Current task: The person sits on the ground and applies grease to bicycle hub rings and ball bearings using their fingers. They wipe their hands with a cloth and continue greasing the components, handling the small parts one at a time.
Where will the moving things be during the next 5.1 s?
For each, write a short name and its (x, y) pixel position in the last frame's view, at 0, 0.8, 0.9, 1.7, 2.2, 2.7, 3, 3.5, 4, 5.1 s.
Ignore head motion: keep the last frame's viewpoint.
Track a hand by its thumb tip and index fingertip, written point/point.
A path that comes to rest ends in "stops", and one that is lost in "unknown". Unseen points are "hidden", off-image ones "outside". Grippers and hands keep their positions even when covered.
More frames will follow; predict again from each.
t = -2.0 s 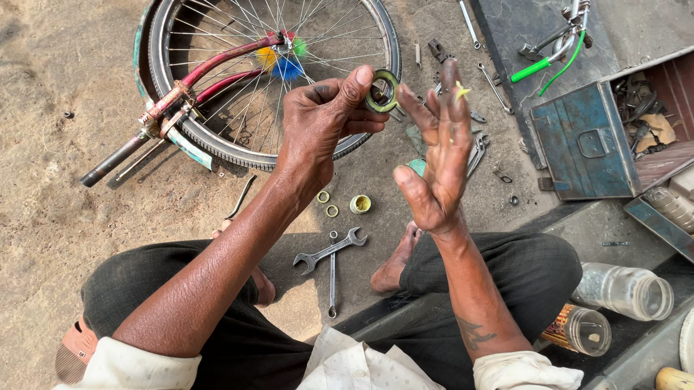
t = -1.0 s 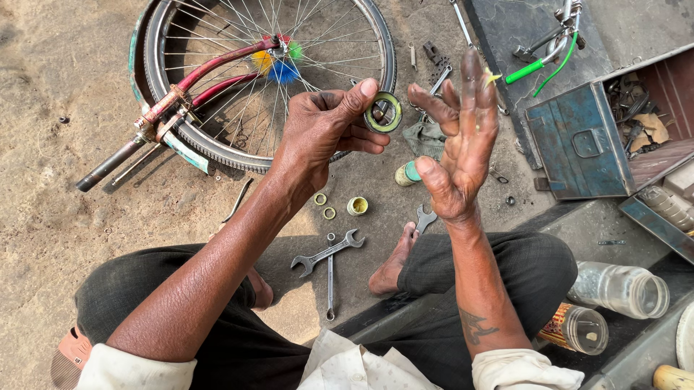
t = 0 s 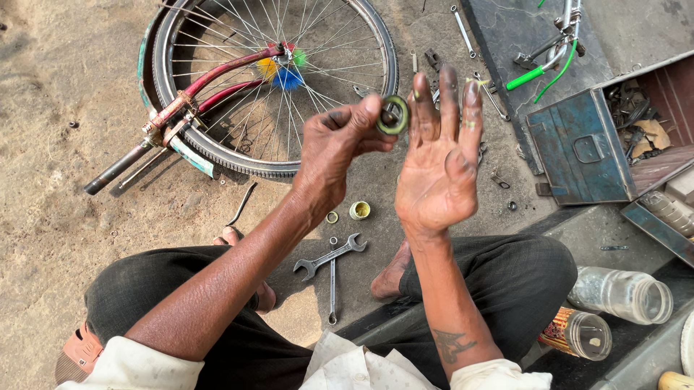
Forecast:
greased metal bearing cup ring: (393, 115) (423, 129) (421, 129) (405, 112) (373, 120) (307, 225) (297, 229) stops
small open jar of yellow grease: (360, 210) (360, 210) (360, 210) (360, 210) (360, 210) (360, 210) (360, 210) (360, 210) (379, 202) (399, 132)
left hand: (373, 106)/(385, 119) (388, 129)/(403, 141) (386, 127)/(399, 140) (378, 121)/(388, 122) (360, 118)/(362, 117) (298, 221)/(297, 226) (276, 228)/(273, 234) (345, 243)/(344, 202) (367, 226)/(364, 197) (386, 164)/(377, 100)
right hand: (451, 159)/(467, 90) (418, 201)/(479, 139) (407, 206)/(464, 150) (392, 201)/(451, 140) (413, 196)/(454, 135) (511, 161)/(518, 125) (503, 178)/(490, 144) (511, 177)/(487, 155) (500, 177)/(501, 174) (451, 173)/(453, 119)

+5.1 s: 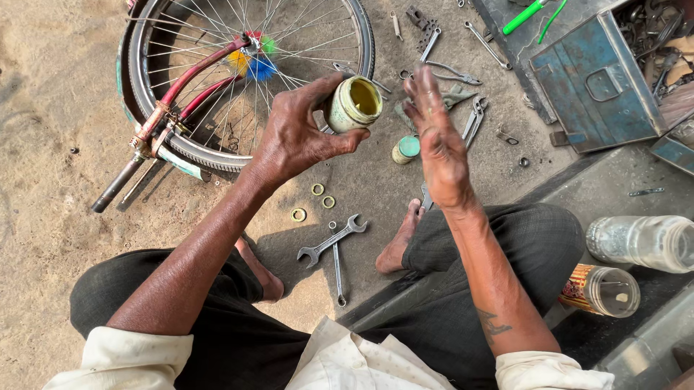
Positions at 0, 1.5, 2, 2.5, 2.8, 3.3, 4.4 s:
small open jar of yellow grease: (354, 105) (469, 292) (484, 314) hidden hidden hidden hidden
grey-green cloth rag: (450, 101) (450, 101) (450, 101) (450, 101) (419, 109) (302, 15) (191, 66)
right hand: (425, 139)/(426, 80) (460, 296)/(489, 273) (422, 234)/(439, 215) (419, 150)/(432, 119) (427, 132)/(433, 128) (357, 64)/(341, 57) (295, 111)/(265, 89)

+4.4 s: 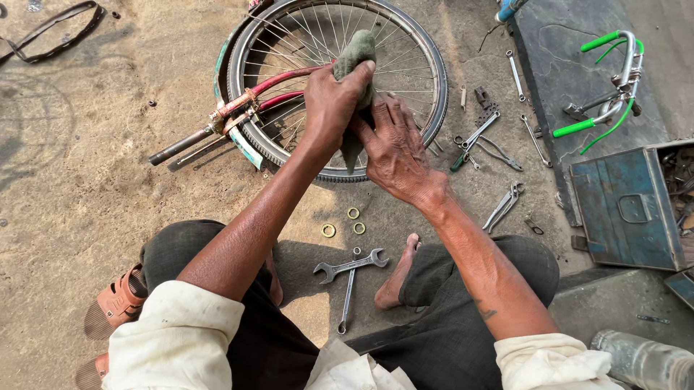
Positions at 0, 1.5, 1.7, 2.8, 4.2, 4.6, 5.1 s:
grey-green cloth rag: (357, 76) (324, 53) (316, 45) (387, 121) (364, 136) (393, 147) (425, 229)
left hand: (367, 67)/(362, 75) (327, 42)/(349, 77) (283, 7)/(321, 43) (370, 91)/(378, 123) (341, 121)/(330, 126) (384, 143)/(396, 168) (389, 108)/(386, 101)
right hand: (369, 137)/(352, 111) (342, 114)/(362, 50) (422, 92)/(364, 82) (426, 76)/(395, 49) (450, 140)/(435, 118) (392, 169)/(389, 132) (413, 209)/(427, 227)

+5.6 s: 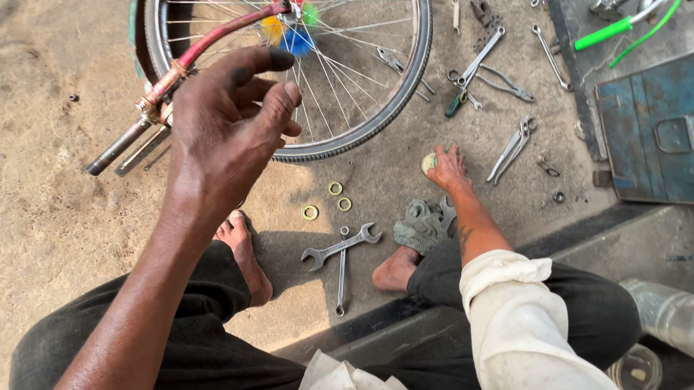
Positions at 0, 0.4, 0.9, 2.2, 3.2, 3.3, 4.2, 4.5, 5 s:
small jar of ball bearings: (432, 165) (389, 156) (320, 163) (333, 170) (328, 167) (329, 168) (325, 164) (317, 157) (343, 229)
turquoise round jar lid: (419, 149) (401, 143) (354, 136) (404, 194) stops
handful of steel ball bearings: hidden hidden hidden hidden (362, 143) (361, 143) (350, 151) (347, 154) (423, 159)
left hand: (292, 84)/(285, 54) (332, 109)/(328, 89) (370, 166)/(348, 100) (328, 185)/(329, 132) (334, 177)/(322, 124) (330, 177)/(321, 124) (313, 156)/(328, 123) (323, 166)/(311, 117) (350, 239)/(344, 197)
right hand: (424, 173)/(434, 143) (392, 160)/(401, 125) (332, 154)/(355, 102) (371, 129)/(348, 131) (392, 132)/(367, 117) (384, 132)/(365, 118) (350, 126)/(329, 126) (359, 130)/(344, 121) (429, 148)/(429, 134)

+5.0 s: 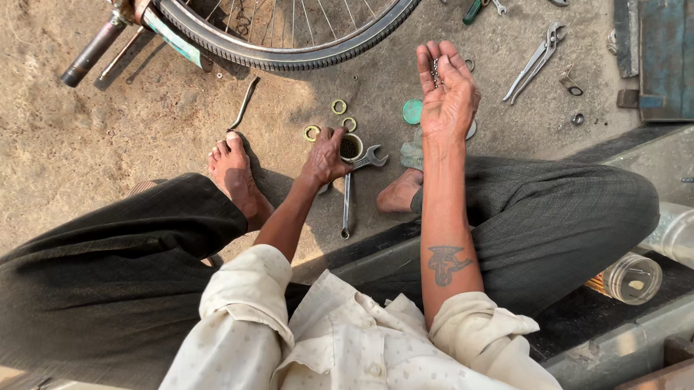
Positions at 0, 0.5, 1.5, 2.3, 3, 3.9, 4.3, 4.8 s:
greased metal bearing ring: (339, 106) (339, 106) hidden (368, 11) (352, 12) (357, 36) (362, 35) (368, 40)
small jar of ball bearings: (348, 147) (302, 157) stops
handful of steel ball bearings: (436, 74) (431, 83) (431, 102) (413, 33) (407, 34) (375, 55) (375, 58) (390, 61)
left hand: (354, 168)/(347, 124) (312, 166)/(283, 132) (334, 129)/(338, 109) (373, 43)/outside (359, 44)/outside (364, 58)/(355, 16) (367, 58)/(356, 13) (375, 64)/(357, 17)
right hand: (444, 59)/(444, 43) (439, 76)/(440, 61) (434, 100)/(437, 86) (428, 23)/outside (417, 24)/outside (408, 34)/outside (407, 33)/(382, 2) (398, 30)/(388, 19)

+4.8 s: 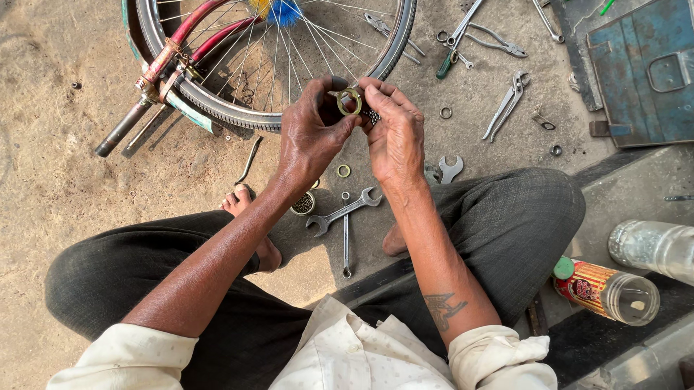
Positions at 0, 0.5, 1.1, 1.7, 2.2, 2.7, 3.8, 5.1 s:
greased metal bearing ring: (349, 102) (344, 103) (328, 84) (343, 101) (337, 104) (336, 108) (349, 113) (344, 115)
handful of steel ball bearings: (372, 116) (372, 118) (377, 107) (377, 106) (361, 111) (354, 117) (370, 119) (366, 121)
left hand: (360, 119)/(341, 84) (357, 117)/(341, 79) (334, 102)/(321, 66) (350, 118)/(337, 83) (345, 118)/(330, 94) (343, 120)/(330, 100) (357, 131)/(343, 99) (360, 132)/(341, 96)
right hand: (376, 92)/(367, 83) (378, 103)/(367, 88) (384, 96)/(376, 71) (391, 90)/(380, 69) (388, 93)/(365, 71) (374, 100)/(354, 77) (375, 97)/(367, 85) (367, 97)/(361, 87)

